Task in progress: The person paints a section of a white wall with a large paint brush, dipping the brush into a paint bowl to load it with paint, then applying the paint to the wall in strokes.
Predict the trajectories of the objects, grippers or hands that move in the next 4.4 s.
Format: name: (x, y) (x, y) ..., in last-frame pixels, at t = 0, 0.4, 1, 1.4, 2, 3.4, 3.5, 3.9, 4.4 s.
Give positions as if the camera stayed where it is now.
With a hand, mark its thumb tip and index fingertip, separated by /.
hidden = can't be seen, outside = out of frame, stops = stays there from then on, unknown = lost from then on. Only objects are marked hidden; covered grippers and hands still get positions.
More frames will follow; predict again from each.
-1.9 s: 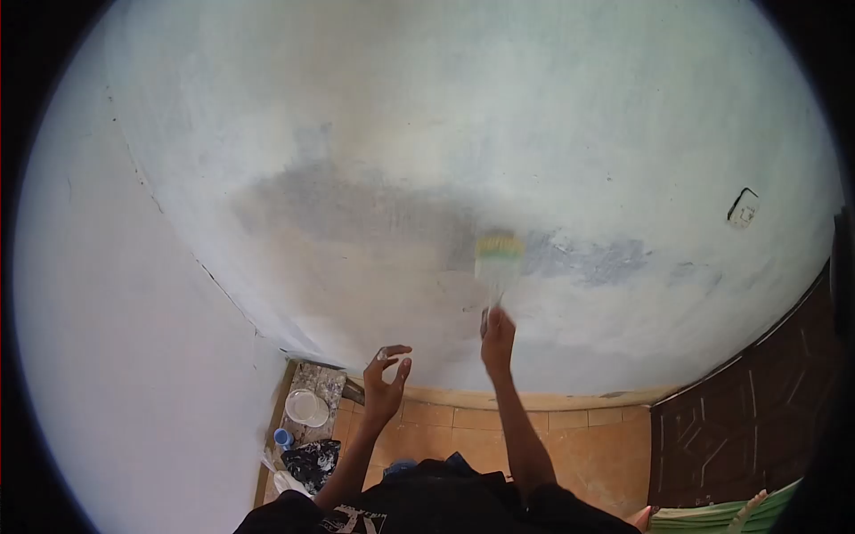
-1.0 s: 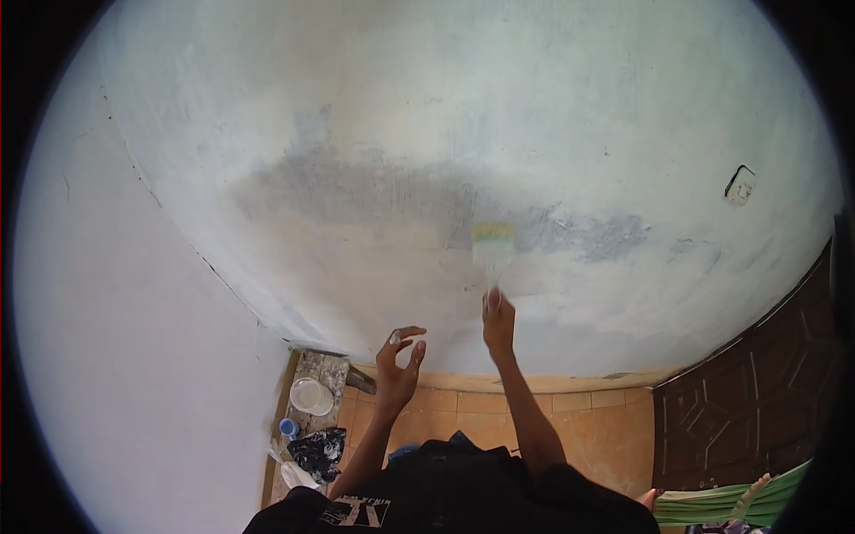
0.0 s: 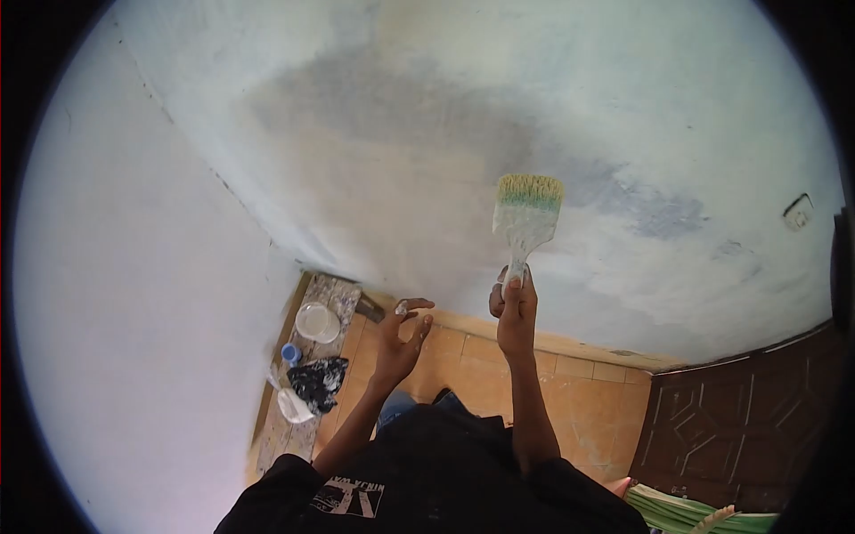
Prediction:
wide paint brush: (525, 226) (393, 266) (323, 311) (320, 355) (324, 368) stops
paint-stained black plastic bag: (317, 382) (317, 382) (317, 382) (317, 382) (312, 381) (303, 372) (300, 369) (297, 369) (303, 373)
left hand: (429, 316)/(430, 306) (361, 333)/(359, 324) (285, 358)/(285, 352) (298, 376)/(299, 376) (317, 384)/(316, 382) (309, 367)/(308, 366) (308, 372)/(306, 370) (309, 375)/(308, 373) (324, 375)/(323, 375)
right hand: (518, 270)/(500, 281) (402, 306)/(397, 318) (327, 334)/(330, 346) (330, 366)/(335, 374) (331, 378)/(339, 385) (333, 373)/(333, 384) (331, 374)/(337, 382) (331, 379)/(340, 374) (331, 385)/(339, 383)

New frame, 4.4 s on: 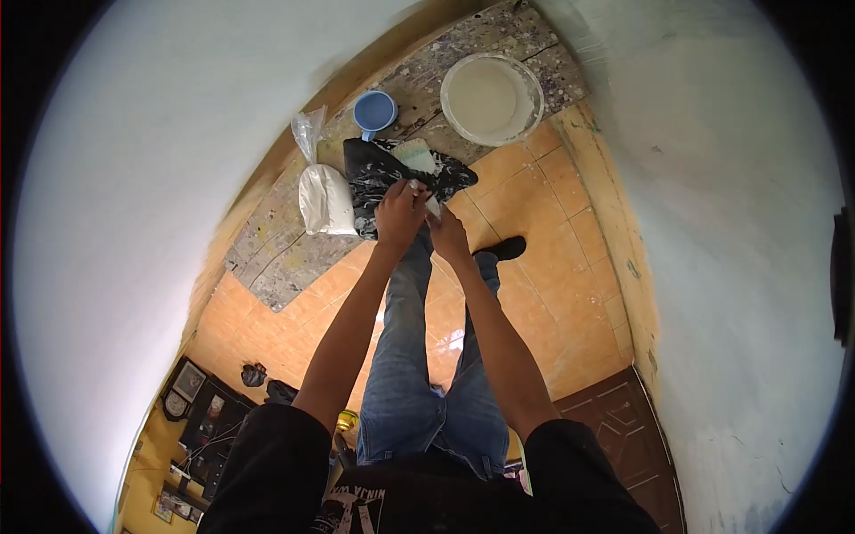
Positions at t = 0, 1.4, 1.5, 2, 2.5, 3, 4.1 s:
wide paint brush: (419, 166) (433, 176) (440, 180) (474, 201) (498, 151) (497, 98) (482, 99)
left hand: (426, 193)/(421, 192) (405, 184)/(399, 181) (404, 181)/(399, 177) (413, 185)/(409, 180) (422, 161)/(419, 157) (450, 138)/(440, 129) (452, 142)/(445, 136)
right hand: (425, 213)/(437, 207) (440, 208)/(449, 203) (447, 214)/(453, 208) (485, 240)/(480, 252) (510, 196)/(506, 208) (515, 118)/(537, 128) (486, 108)/(501, 106)

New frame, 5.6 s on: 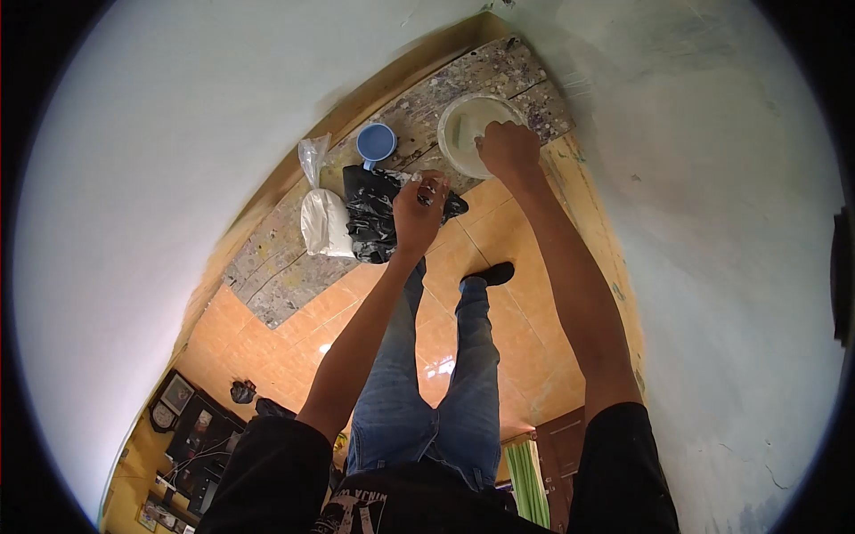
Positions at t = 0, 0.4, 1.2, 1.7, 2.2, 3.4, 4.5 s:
wide paint brush: (473, 133) (473, 132) (498, 143) (496, 158) (612, 250) hidden hidden
left hand: (445, 184)/(439, 180) (435, 179)/(430, 173) (451, 192)/(438, 167) (463, 215)/(450, 192) (488, 275)/(479, 247) (695, 466)/(709, 449) (736, 466)/(747, 452)
right hand: (480, 141)/(494, 140) (487, 142)/(504, 146) (517, 168)/(520, 180) (510, 188)/(517, 197) (599, 317)/(575, 318) unknown

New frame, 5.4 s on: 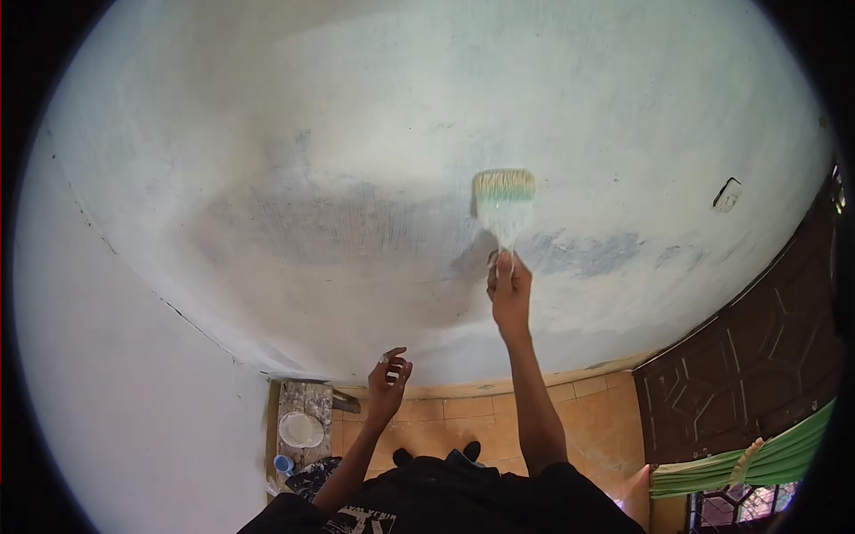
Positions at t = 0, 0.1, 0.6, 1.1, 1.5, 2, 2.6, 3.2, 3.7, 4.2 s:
wide paint brush: (505, 214) (495, 254) (500, 249) (498, 234) (498, 233) (493, 235) (484, 272) (480, 278) (482, 285) (474, 298)
left hand: (408, 364)/(405, 352) (413, 367)/(409, 354) (421, 367)/(416, 352) (417, 346)/(408, 325) (422, 341)/(410, 317) (422, 329)/(401, 293) (424, 319)/(401, 282) (424, 321)/(398, 284) (429, 325)/(409, 298) (428, 341)/(400, 304)
right hand: (504, 252)/(494, 275) (490, 286)/(481, 305) (496, 278)/(487, 301) (496, 266)/(484, 287) (496, 269)/(481, 290) (492, 268)/(479, 287) (483, 297)/(476, 316) (484, 306)/(477, 326) (487, 312)/(479, 332) (477, 323)/(471, 342)

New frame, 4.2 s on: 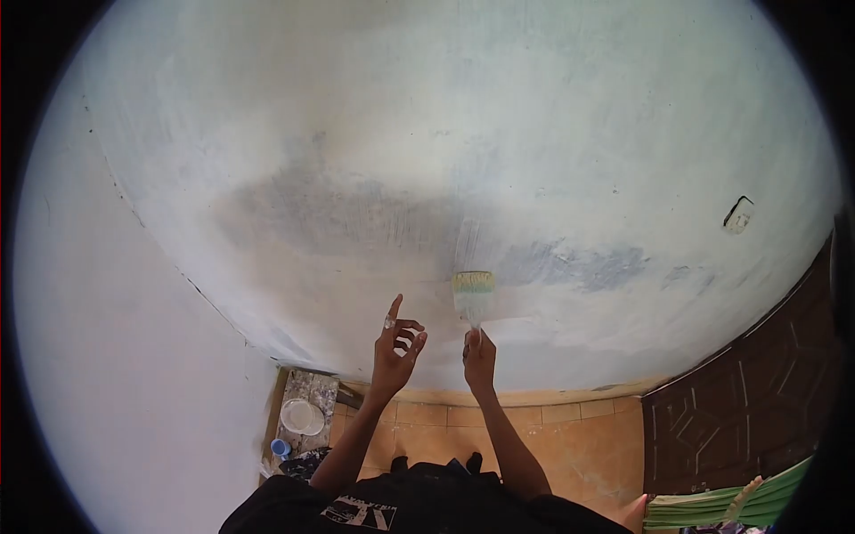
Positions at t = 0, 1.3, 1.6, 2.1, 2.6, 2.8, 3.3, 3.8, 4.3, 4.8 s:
wide paint brush: (474, 302) (526, 252) (499, 314) (512, 311) (524, 317) (557, 283) (539, 292) (527, 295) (499, 294) (467, 303)
left hand: (423, 336)/(400, 298) (433, 348)/(414, 315) (435, 358)/(417, 326) (445, 367)/(428, 335) (475, 362)/(457, 330) unknown
right hand: (475, 325)/(468, 344) (523, 282)/(513, 305) (500, 339)/(492, 359) (511, 336)/(504, 356) (529, 341)/(523, 358) (559, 312)/(548, 332) (541, 322)/(531, 339) (527, 328)/(517, 346) (497, 322)/(488, 341) (465, 330)/(458, 349)

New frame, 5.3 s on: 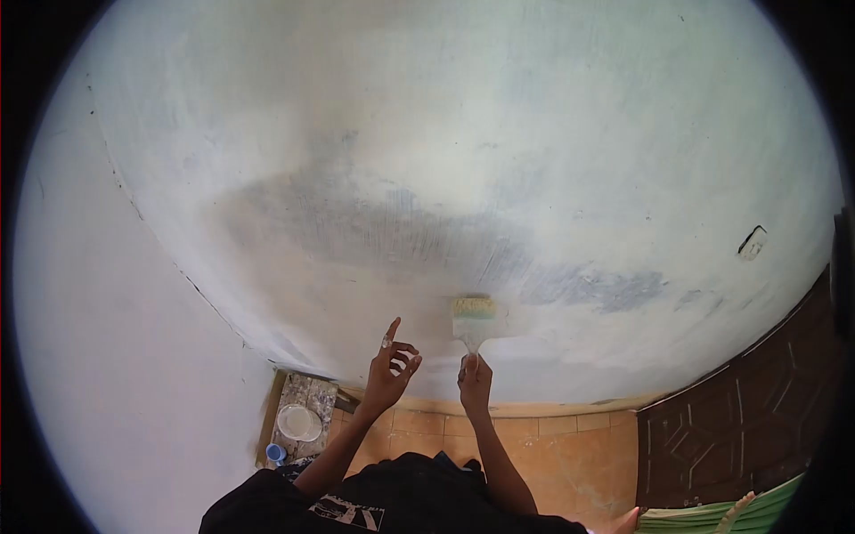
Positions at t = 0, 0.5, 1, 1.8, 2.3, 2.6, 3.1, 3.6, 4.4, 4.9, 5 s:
wide paint brush: (473, 326) (466, 321) (461, 315) (448, 248) (434, 253) (426, 271) (425, 257) (409, 265) (398, 279) (399, 290) (397, 256)
left hand: (419, 359)/(398, 319) (422, 363)/(404, 325) (409, 364)/(386, 323) (397, 345)/(365, 305) (368, 335)/(341, 291) (358, 336)/(335, 294) (369, 339)/(347, 297) (363, 334)/(341, 292) (352, 326)/(334, 285) (350, 327)/(338, 290) (349, 327)/(338, 291)
right hand: (474, 351)/(465, 372) (466, 347)/(459, 368) (458, 340)/(451, 360) (446, 281)/(441, 304) (425, 285)/(420, 309) (416, 307)/(408, 328) (419, 293)/(413, 317) (404, 299)/(398, 320) (394, 305)/(388, 326) (393, 320)/(388, 341) (387, 290)/(382, 314)

